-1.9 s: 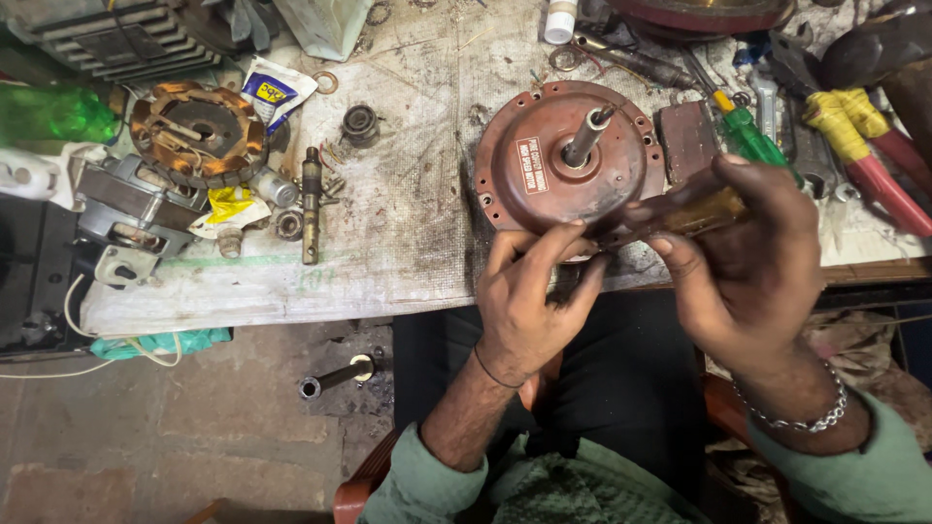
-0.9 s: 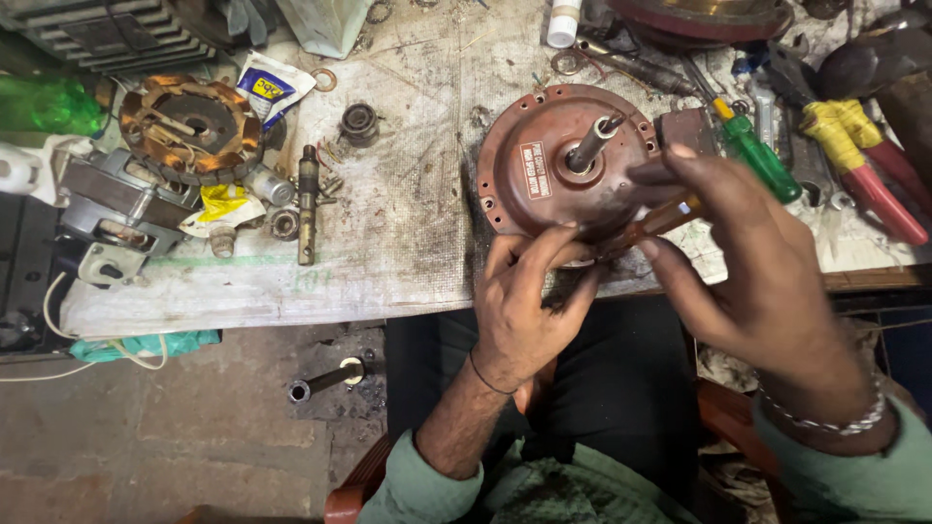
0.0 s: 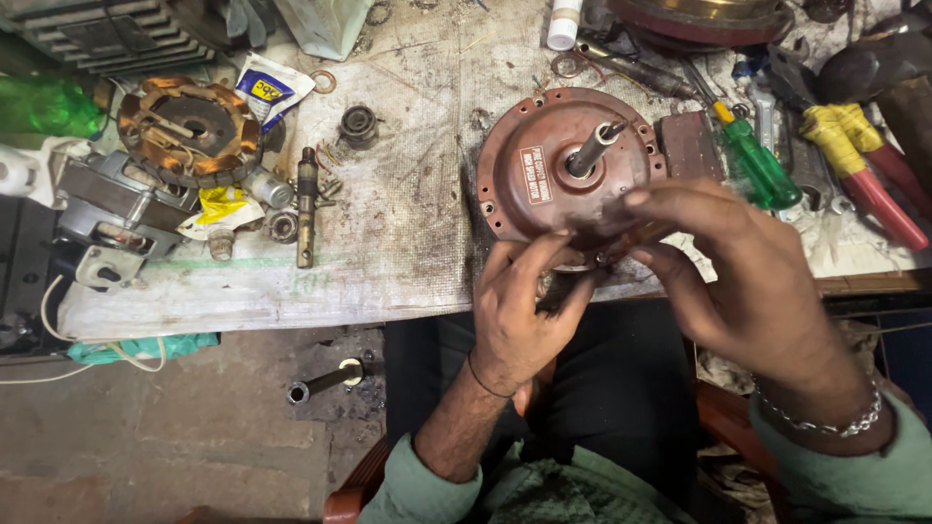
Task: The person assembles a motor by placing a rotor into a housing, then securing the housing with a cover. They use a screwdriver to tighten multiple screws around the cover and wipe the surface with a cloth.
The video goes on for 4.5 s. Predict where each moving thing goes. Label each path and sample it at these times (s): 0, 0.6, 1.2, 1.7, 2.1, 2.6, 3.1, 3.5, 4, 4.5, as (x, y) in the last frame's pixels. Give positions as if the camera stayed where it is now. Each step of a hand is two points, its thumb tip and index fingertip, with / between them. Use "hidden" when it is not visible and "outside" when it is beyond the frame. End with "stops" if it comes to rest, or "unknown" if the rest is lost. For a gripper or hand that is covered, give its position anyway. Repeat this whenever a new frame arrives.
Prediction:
amber-handled screwdriver: (641, 237) (639, 247) (646, 239) (656, 235) (651, 239) (659, 236) (662, 231) (657, 233) (653, 239) hidden
small steel screw: hidden (599, 259) (603, 257) (604, 259) (602, 257) (601, 256) (603, 256) (604, 258) (603, 256) (633, 232)
left hand: (589, 279)/(564, 231) (589, 277)/(562, 230) (608, 266)/(462, 175) (615, 263)/(478, 188) (614, 264)/(471, 189) (615, 262)/(471, 191) (612, 265)/(474, 192) (616, 263)/(478, 194) (612, 266)/(478, 192) (588, 285)/(473, 204)
right hand: (638, 257)/(643, 192) (635, 255)/(637, 205) (638, 264)/(660, 196) (650, 249)/(662, 181) (646, 253)/(650, 193) (640, 251)/(658, 180) (626, 257)/(668, 165) (625, 269)/(668, 181) (639, 248)/(668, 181) (799, 151)/(822, 123)

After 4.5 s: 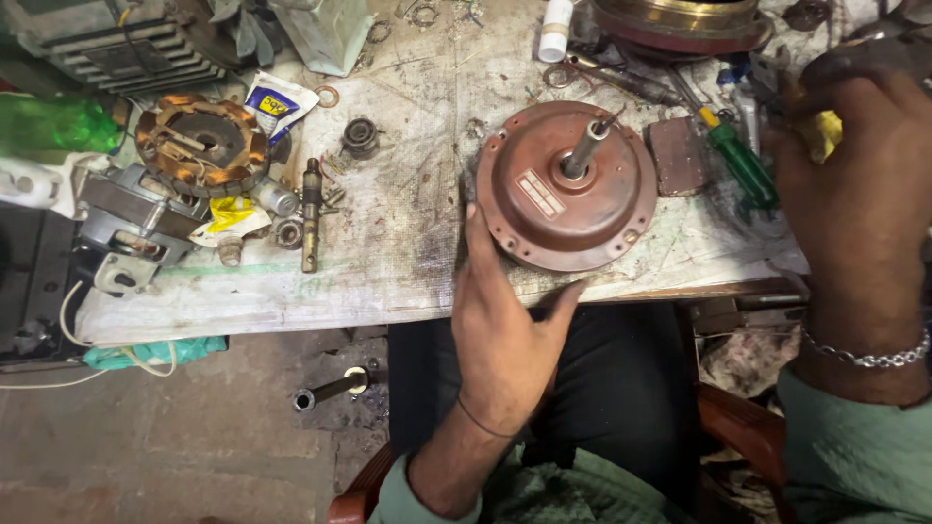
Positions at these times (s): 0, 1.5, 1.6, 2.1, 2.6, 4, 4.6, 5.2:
green-handled screwdriver: (724, 140) (809, 98) (815, 102) (813, 107) (811, 112) (819, 140) (808, 164) (730, 218)
small steel screw: (631, 236) (649, 221) (649, 221) (649, 221) (649, 221) (649, 221) (649, 221) (660, 192)
small steel screw: hidden hidden hidden hidden hidden (508, 249) (522, 251) (577, 255)
left hand: (584, 286)/(470, 209) (299, 221)/(282, 158) (299, 211)/(295, 163) (317, 205)/(314, 192) (302, 196)/(308, 189) (498, 250)/(506, 231) (506, 271)/(520, 255) (563, 280)/(555, 256)
right hand: (787, 152)/(807, 125) (800, 137)/(793, 142) (801, 135)/(795, 138) (802, 127)/(797, 128) (816, 168)/(813, 164) (816, 169)/(821, 155) (797, 202)/(805, 171) (778, 217)/(787, 172)

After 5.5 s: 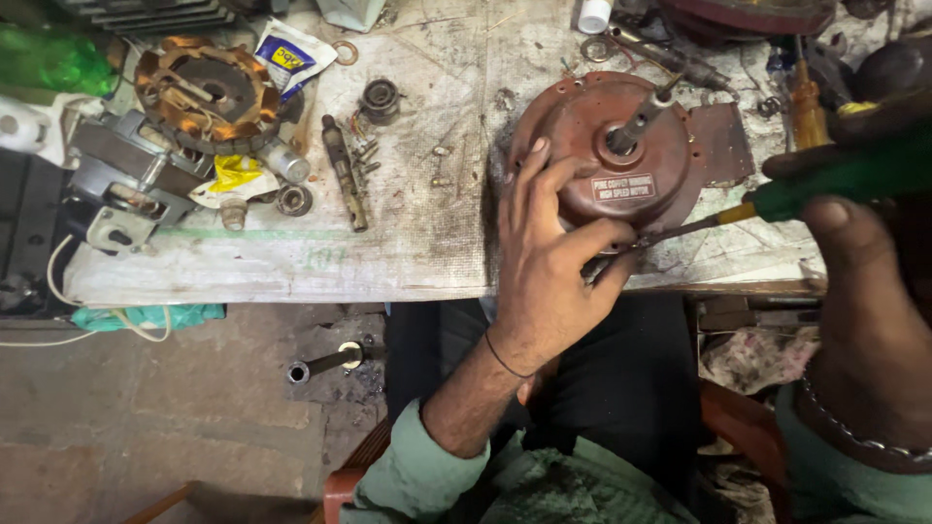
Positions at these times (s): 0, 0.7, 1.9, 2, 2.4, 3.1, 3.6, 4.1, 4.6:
reddish-brown fan motor housing: (604, 160) (603, 160) (600, 166) (600, 165) (593, 166) (588, 163) (586, 163) (586, 166) (580, 168)
green-handled screwdriver: (786, 196) (761, 206) (733, 200) (731, 216) (732, 201) (736, 187) (731, 195) (749, 201) (723, 189)
small steel screw: (691, 169) (689, 139) (681, 133) (680, 132) (677, 130) (670, 125) (665, 126) stops
small steel screw: (638, 245) (635, 247) (646, 240) (646, 239) (648, 241) (659, 243) (651, 240) (650, 241) (658, 240)
left hand: (630, 263)/(624, 245) (627, 267)/(617, 257) (635, 262)/(587, 137) (641, 263)/(593, 131) (638, 256)/(592, 135) (635, 258)/(599, 121) (635, 258)/(593, 126) stops
right hand: (819, 202)/(822, 164) (779, 207)/(784, 163) (710, 236)/(827, 111) (714, 248)/(828, 125) (675, 239)/(787, 107) (678, 223)/(779, 107) (710, 227)/(791, 134) (716, 239)/(831, 133) (688, 225)/(759, 108)

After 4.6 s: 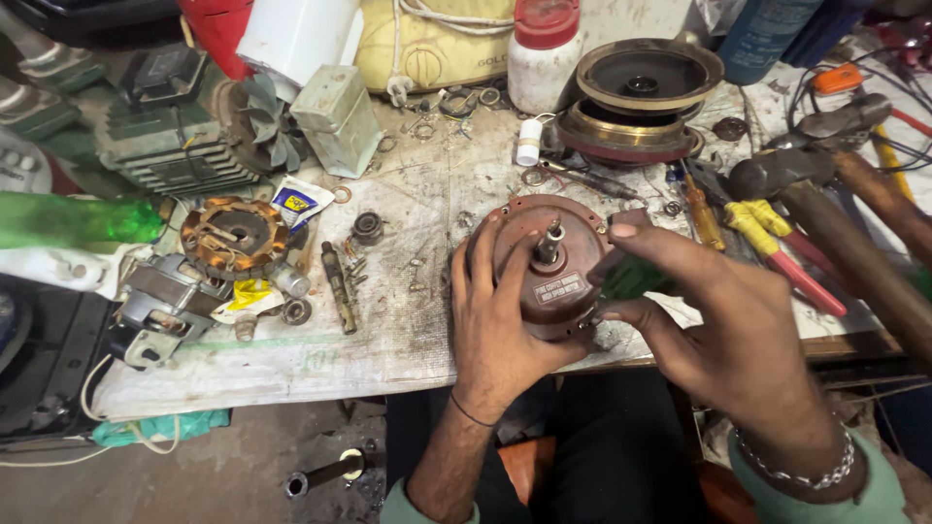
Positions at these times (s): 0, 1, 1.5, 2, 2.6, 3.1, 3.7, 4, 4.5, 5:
green-handled screwdriver: (623, 279) (634, 267) (641, 273) (640, 278) (645, 286) (632, 294) (650, 281) (645, 292) (642, 298) (632, 303)
right hand: (613, 309)/(623, 224) (599, 292)/(635, 208) (606, 298)/(657, 210) (606, 304)/(641, 215) (606, 306)/(640, 218) (608, 317)/(635, 234) (626, 302)/(646, 217) (637, 314)/(658, 236) (643, 326)/(648, 244) (661, 298)/(638, 261)

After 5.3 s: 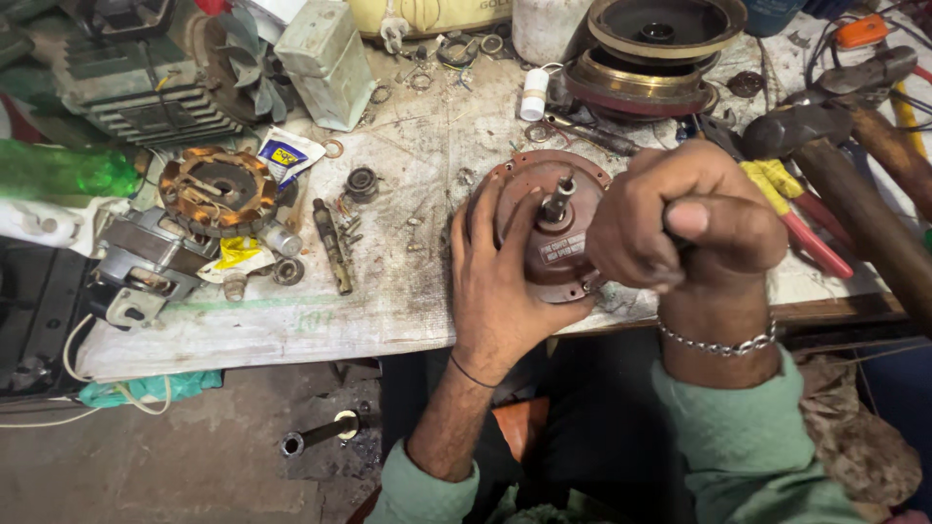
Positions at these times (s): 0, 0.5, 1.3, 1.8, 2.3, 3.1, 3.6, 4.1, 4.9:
green-handled screwdriver: (673, 230) (689, 264) (640, 220) (757, 212) (763, 232) (747, 234) (694, 229) (688, 230) (651, 233)
small steel screw: (415, 247) (415, 247) (435, 246) (448, 245) (483, 259) (506, 278) hidden hidden (588, 274)
left hand: (590, 299)/(537, 191) (596, 297)/(537, 191) (445, 251)/(418, 211) (447, 253)/(440, 236) (473, 263)/(476, 250) (506, 290)/(505, 272) (592, 288)/(575, 263) (587, 289)/(583, 260) (594, 289)/(536, 197)
right hand: (692, 205)/(673, 259) (720, 253)/(702, 294) (627, 250)/(651, 159) (730, 231)/(826, 135) (732, 249)/(834, 147) (728, 246)/(827, 146) (672, 235)/(766, 153) (662, 240)/(764, 170) (618, 258)/(673, 164)

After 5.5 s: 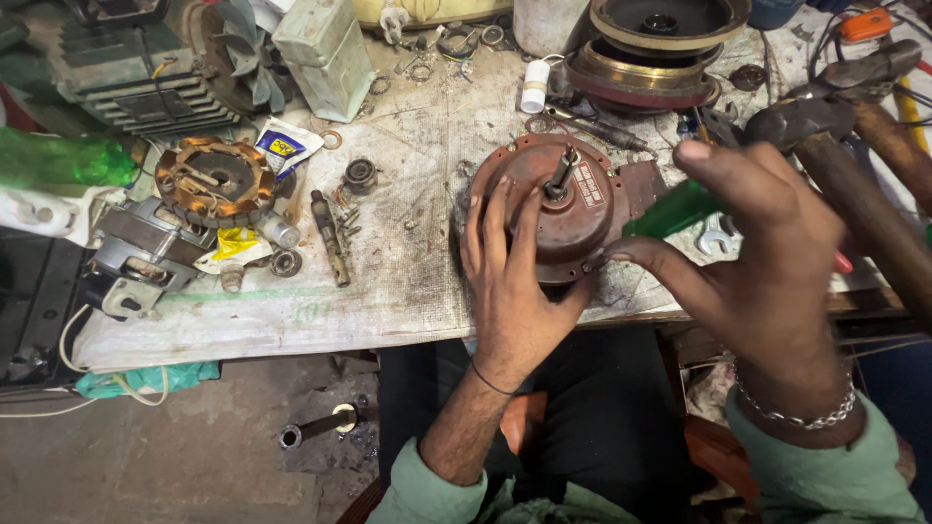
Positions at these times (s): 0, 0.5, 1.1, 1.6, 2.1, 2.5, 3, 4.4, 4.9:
green-handled screwdriver: (660, 218) (650, 226) (651, 226) (666, 219) (657, 225) (657, 222) (642, 248) (695, 236) (694, 240)
small steel screw: (408, 223) (408, 223) (408, 223) (408, 223) (408, 223) (408, 223) (408, 223) (427, 232) (484, 238)
left hand: (594, 283)/(537, 190) (593, 281)/(536, 190) (593, 279)/(536, 191) (586, 284)/(577, 251) (587, 281)/(587, 259) (592, 288)/(552, 207) (572, 292)/(541, 163) (434, 235)/(427, 216) (478, 252)/(482, 228)
right hand: (624, 247)/(680, 139) (624, 257)/(664, 161) (620, 245)/(659, 162) (636, 237)/(687, 152) (637, 248)/(676, 168) (729, 189)/(682, 176) (712, 193)/(659, 218) (773, 198)/(723, 211) (759, 206)/(712, 224)

